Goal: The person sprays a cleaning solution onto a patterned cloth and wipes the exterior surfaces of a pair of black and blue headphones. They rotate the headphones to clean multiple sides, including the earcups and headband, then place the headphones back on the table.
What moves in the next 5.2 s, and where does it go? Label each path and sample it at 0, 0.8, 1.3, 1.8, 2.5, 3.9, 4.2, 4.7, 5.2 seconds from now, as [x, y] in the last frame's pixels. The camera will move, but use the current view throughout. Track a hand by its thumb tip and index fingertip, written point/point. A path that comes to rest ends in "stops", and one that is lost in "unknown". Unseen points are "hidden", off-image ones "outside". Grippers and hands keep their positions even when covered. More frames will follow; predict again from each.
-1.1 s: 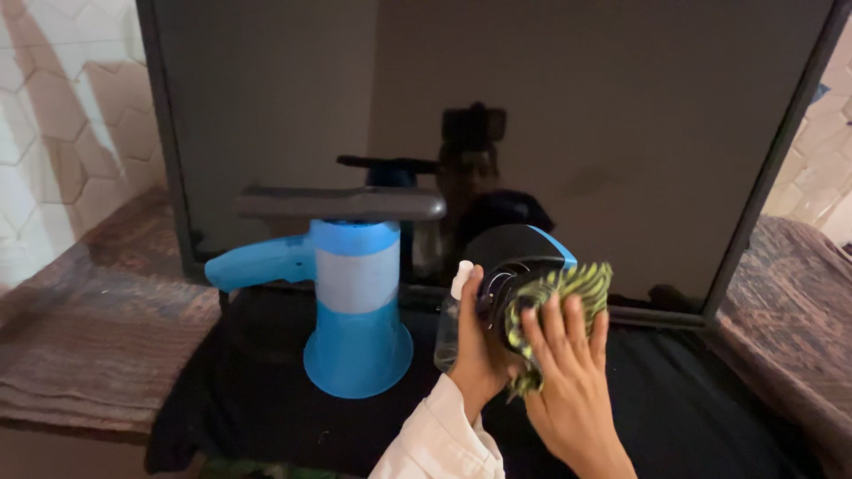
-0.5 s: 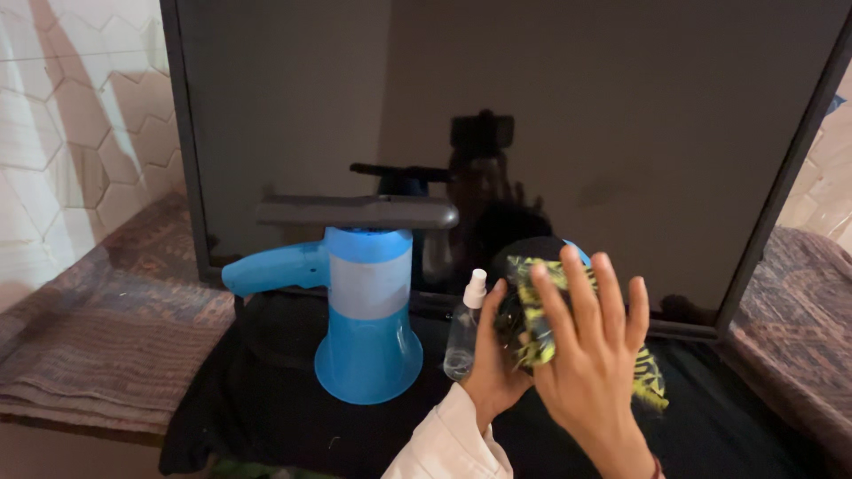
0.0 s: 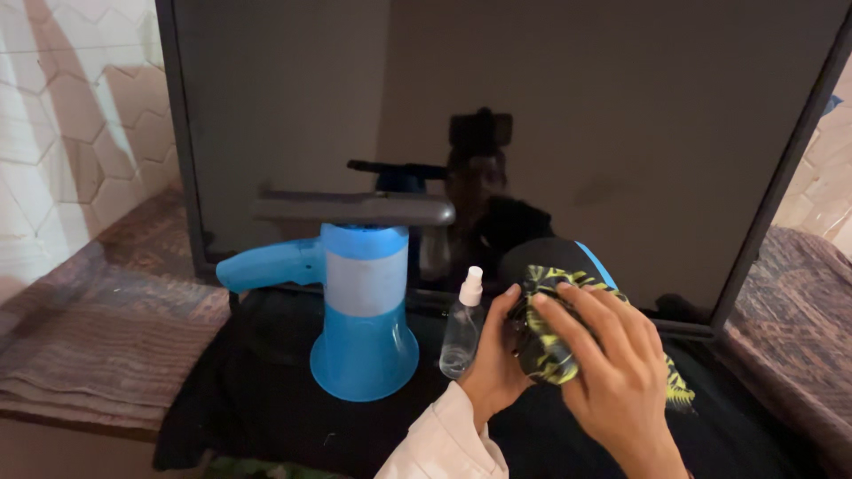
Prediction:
black and blue speaker pair: [549, 282] [574, 319] [552, 292] [552, 306] [552, 286] [595, 300] [587, 287] [594, 313] [563, 299]
green and black patterned cloth: [566, 323] [639, 393] [579, 341] [624, 332] [575, 335] [657, 329] [610, 372] [667, 392] [604, 348]
left hand: [509, 291]/[556, 302] [525, 299]/[557, 321] [495, 280]/[546, 303] [504, 280]/[558, 311] [492, 279]/[567, 302] [552, 307]/[527, 258] [513, 284]/[571, 285] [510, 282]/[572, 289] [500, 279]/[564, 282]
right hand: [569, 346]/[548, 302] [674, 367]/[644, 347] [567, 399]/[540, 350] [596, 379]/[610, 332] [551, 373]/[576, 322] [649, 332]/[681, 287] [575, 382]/[561, 357] [675, 382]/[707, 343] [581, 367]/[619, 297]

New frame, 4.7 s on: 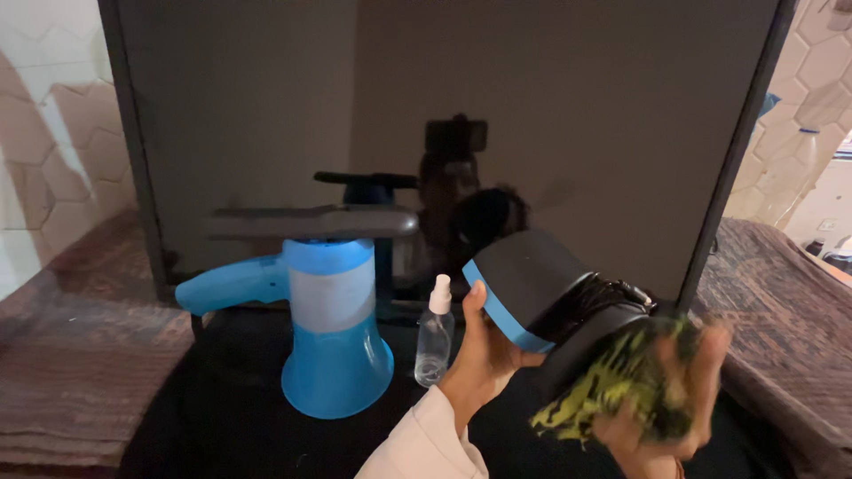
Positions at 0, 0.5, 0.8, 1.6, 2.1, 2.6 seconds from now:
black and blue speaker pair: [556, 309] [527, 297] [551, 315] [537, 306] [588, 298] [578, 289]
green and black patterned cloth: [623, 381] [562, 342] [595, 373] [593, 337] [675, 346] [645, 328]
left hand: [474, 283]/[537, 286] [464, 280]/[529, 280] [478, 286]/[527, 288] [475, 278]/[531, 286] [504, 290]/[504, 250] [583, 354]/[475, 248]
right hand: [630, 371]/[657, 331] [541, 362]/[574, 291] [583, 366]/[600, 327] [535, 391]/[595, 318] [598, 371]/[657, 300] [649, 335]/[612, 295]

